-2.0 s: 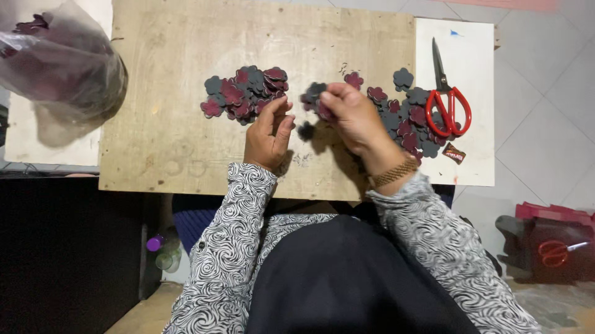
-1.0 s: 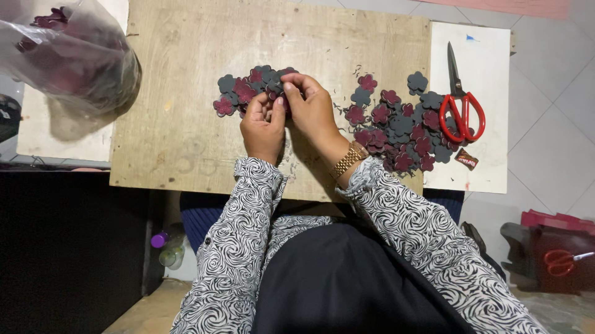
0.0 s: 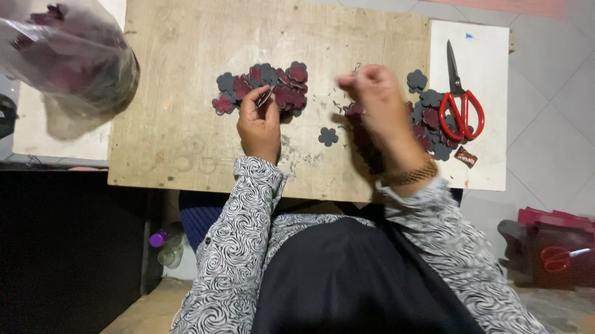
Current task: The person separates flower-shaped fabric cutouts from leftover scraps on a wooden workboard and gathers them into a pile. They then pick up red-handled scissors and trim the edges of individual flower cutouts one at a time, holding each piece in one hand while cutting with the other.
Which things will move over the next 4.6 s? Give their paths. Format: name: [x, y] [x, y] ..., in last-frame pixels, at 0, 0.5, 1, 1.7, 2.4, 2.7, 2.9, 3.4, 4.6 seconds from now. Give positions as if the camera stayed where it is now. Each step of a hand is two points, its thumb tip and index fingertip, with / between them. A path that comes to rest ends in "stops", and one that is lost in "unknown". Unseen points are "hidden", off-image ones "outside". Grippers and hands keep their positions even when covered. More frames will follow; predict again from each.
pile of flower cutouts: [262, 89] [262, 89] [262, 89] [276, 90] stops
left hand: [274, 99]/[268, 88] [279, 114]/[269, 86] [279, 109]/[262, 85] [291, 90]/[252, 74] [329, 116]/[326, 102] [370, 141]/[362, 129] [365, 142]/[366, 124] [357, 133]/[357, 119] [341, 130]/[342, 110]
right hand: [358, 77]/[357, 80] [342, 122]/[342, 110] [357, 134]/[357, 128] [325, 126]/[322, 107] [410, 130]/[417, 114] [436, 132]/[447, 115] [403, 167]/[408, 153] [385, 147]/[384, 142] [376, 156]/[369, 127]

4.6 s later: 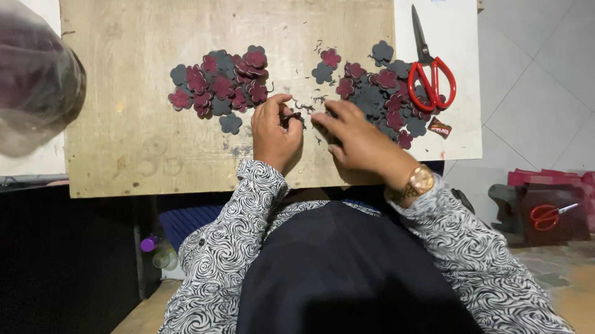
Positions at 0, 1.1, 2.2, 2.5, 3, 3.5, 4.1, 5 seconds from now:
left hand: [291, 119]/[288, 98] [305, 116]/[302, 107] [317, 113]/[315, 109] [312, 108]/[312, 92] [273, 98]/[279, 92] [286, 101]/[292, 96] [325, 114]/[320, 99] [289, 95]/[305, 97]
right hand: [329, 143]/[317, 114] [553, 144]/[554, 142] [384, 102]/[395, 93] [355, 108]/[350, 100] [351, 145]/[349, 120] [362, 114]/[361, 97] [340, 107]/[340, 109] [326, 106]/[330, 103]

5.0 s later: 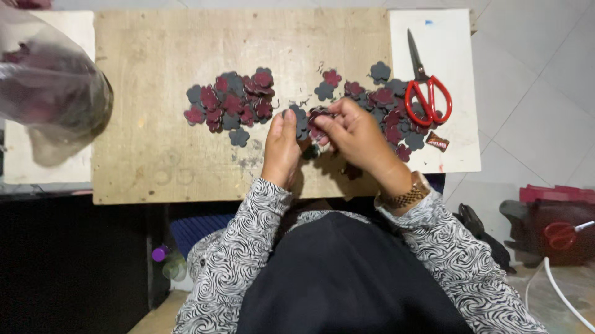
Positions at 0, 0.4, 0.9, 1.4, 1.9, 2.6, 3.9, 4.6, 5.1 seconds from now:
pile of flower cutouts and scraps: [385, 109] [385, 109] [385, 109] [385, 109] [385, 109] [385, 109] [377, 118] [358, 117] [353, 134]
left hand: [288, 111]/[303, 113] [303, 112]/[317, 111] [266, 106]/[279, 105] [298, 122]/[309, 122] [248, 103]/[239, 94] [251, 100]/[223, 87] [362, 170]/[340, 94] [346, 131]/[335, 97] [345, 132]/[334, 94]
right hand: [321, 121]/[324, 118] [317, 119]/[321, 115] [311, 164]/[313, 147] [325, 144]/[324, 134] [347, 109]/[358, 86] [311, 113]/[307, 106] [376, 152]/[382, 129] [373, 124]/[366, 87] [371, 119]/[370, 95]

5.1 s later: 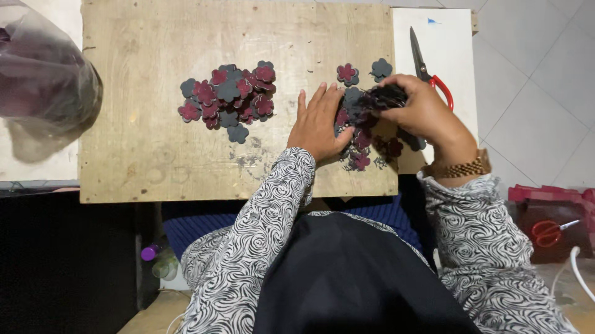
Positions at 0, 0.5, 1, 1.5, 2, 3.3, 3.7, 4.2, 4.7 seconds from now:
left hand: [351, 128]/[340, 88] [346, 115]/[343, 96] [344, 114]/[339, 94] [345, 115]/[339, 93] [346, 115]/[339, 93] [342, 112]/[338, 93] [348, 117]/[339, 89] [190, 127]/[139, 113] [216, 97]/[184, 90]
right hand: [378, 115]/[378, 91] [357, 122]/[350, 94] [374, 93]/[368, 91] [385, 87]/[368, 84] [370, 99]/[367, 78] [331, 76]/[344, 72] [372, 63]/[387, 56] [382, 65]/[393, 57] [267, 107]/[278, 95]

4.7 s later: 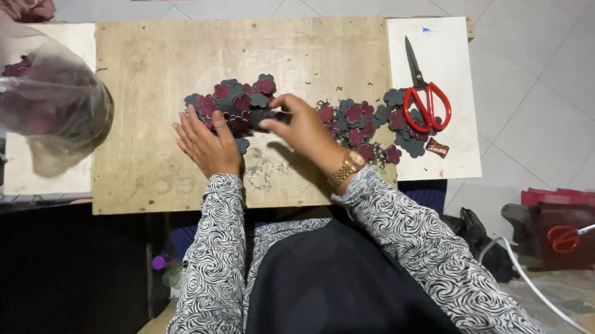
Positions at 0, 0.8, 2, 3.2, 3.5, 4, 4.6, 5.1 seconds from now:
red-handled scissors: [422, 88] [430, 81] [445, 67] stops
left hand: [217, 113]/[188, 107] [223, 107]/[179, 103] [362, 148]/[340, 98] [346, 131]/[341, 104] [346, 132]/[346, 118] [350, 134]/[346, 118] [344, 131]/[349, 111] [340, 139]/[340, 130]
right hand: [265, 121]/[275, 109] [430, 93]/[440, 91] [424, 70]/[422, 79] [371, 133]/[368, 126] [357, 144]/[370, 134] [366, 123]/[380, 110] [386, 106]/[391, 104] [382, 133]/[384, 132]

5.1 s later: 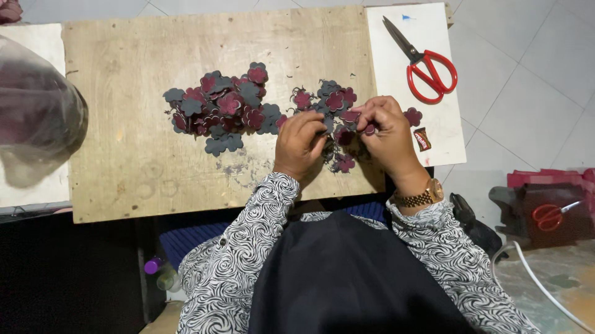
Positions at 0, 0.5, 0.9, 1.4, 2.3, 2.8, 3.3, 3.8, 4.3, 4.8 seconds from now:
pile of flower cutouts and scraps: [335, 115] [335, 115] [335, 115] [335, 115] [335, 115] [335, 115] [335, 115] [334, 109] [359, 101] [367, 103]
left hand: [321, 136]/[320, 128] [341, 132]/[340, 123] [349, 126]/[341, 110] [349, 130]/[347, 103] [341, 128]/[337, 124] [339, 121]/[340, 111] [282, 107]/[276, 95] [248, 116]/[232, 100] [272, 118]/[235, 93] [270, 118]/[234, 92]
right hand: [363, 129]/[364, 127] [355, 126]/[353, 117] [361, 122]/[356, 113] [357, 121]/[352, 114] [407, 116]/[417, 102] [371, 120]/[384, 115] [363, 117]/[364, 101] [304, 137]/[303, 105] [332, 115]/[332, 92] [281, 85]/[295, 52]

